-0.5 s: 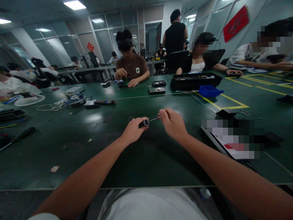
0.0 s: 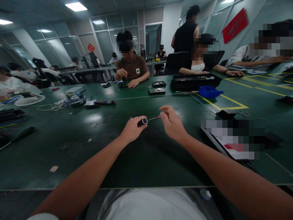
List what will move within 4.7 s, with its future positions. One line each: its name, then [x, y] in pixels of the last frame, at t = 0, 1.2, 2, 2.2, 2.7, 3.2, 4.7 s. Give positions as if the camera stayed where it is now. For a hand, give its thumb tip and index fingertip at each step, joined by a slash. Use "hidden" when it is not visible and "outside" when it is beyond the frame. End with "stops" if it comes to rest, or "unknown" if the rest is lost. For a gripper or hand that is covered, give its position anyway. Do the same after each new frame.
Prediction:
black wristwatch with round silver case: [144, 122] [143, 121] [144, 122] [144, 122] [145, 122] [144, 122] [138, 118]
left hand: [146, 125]/[147, 118] [145, 126]/[146, 117] [146, 127]/[147, 118] [147, 126]/[147, 118] [146, 127]/[149, 118] [146, 126]/[148, 117] [142, 120]/[141, 117]
right hand: [161, 112]/[159, 110] [160, 112]/[158, 114] [161, 111]/[158, 112] [162, 110]/[161, 111] [165, 107]/[162, 112] [160, 110]/[159, 113] [164, 108]/[163, 112]

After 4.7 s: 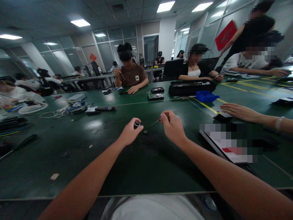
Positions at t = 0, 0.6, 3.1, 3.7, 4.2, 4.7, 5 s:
black wristwatch with round silver case: [137, 124] [141, 130] hidden hidden hidden [40, 130] [109, 121]
left hand: [142, 125]/[141, 123] [146, 131]/[145, 130] unknown
right hand: [162, 114]/[161, 117] [161, 114]/[160, 118] [160, 115]/[158, 118] [160, 115]/[158, 117] [160, 115]/[158, 118] [157, 116]/[156, 119] [157, 117]/[155, 119]

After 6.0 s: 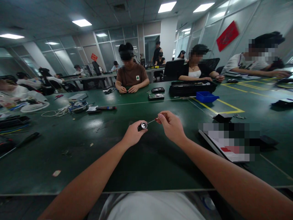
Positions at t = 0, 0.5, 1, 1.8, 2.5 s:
right hand: [159, 115]/[158, 117] [157, 119]/[155, 120] [158, 119]/[154, 117] [165, 111]/[163, 116] [160, 115]/[159, 119]

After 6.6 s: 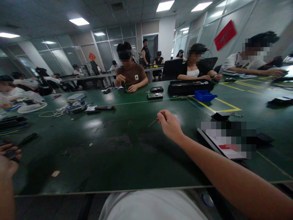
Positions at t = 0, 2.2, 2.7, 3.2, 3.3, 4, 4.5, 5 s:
black wristwatch with round silver case: hidden [36, 141] [117, 117] [144, 129] stops
right hand: [159, 114]/[158, 117] [157, 114]/[157, 118] [156, 116]/[155, 119] [157, 115]/[156, 117] [157, 115]/[156, 117] [155, 119]/[154, 119] [157, 117]/[153, 120] [159, 114]/[157, 117]

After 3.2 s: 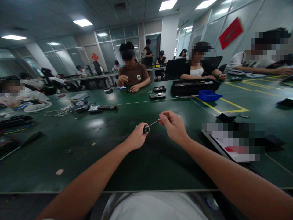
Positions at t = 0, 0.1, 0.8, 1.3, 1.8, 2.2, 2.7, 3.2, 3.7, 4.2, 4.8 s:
black wristwatch with round silver case: [146, 129] [146, 127] [145, 127] [145, 127] [146, 127] [145, 127] [145, 127] [146, 128] [146, 128] [140, 128] [143, 130]
left hand: [146, 133]/[149, 127] [147, 132]/[150, 126] [146, 131]/[149, 124] [145, 131]/[148, 124] [147, 131]/[149, 123] [145, 131]/[149, 124] [144, 130]/[149, 122] [145, 132]/[150, 124] [147, 132]/[149, 123] [146, 130]/[145, 125] [147, 132]/[145, 132]

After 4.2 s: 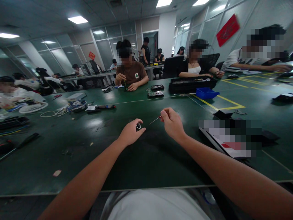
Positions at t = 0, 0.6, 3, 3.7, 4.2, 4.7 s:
small red-handled screwdriver: [159, 117] [158, 119] [157, 120] [156, 120] [153, 120] [155, 118]
black wristwatch with round silver case: [138, 126] [141, 129] hidden hidden [104, 116] [141, 124]
left hand: [144, 129]/[143, 124] [145, 131]/[143, 131] unknown
right hand: [162, 110]/[161, 115] [161, 111]/[159, 116] [159, 112]/[158, 116] [157, 113]/[157, 117] [156, 115]/[154, 114] [160, 112]/[157, 114]

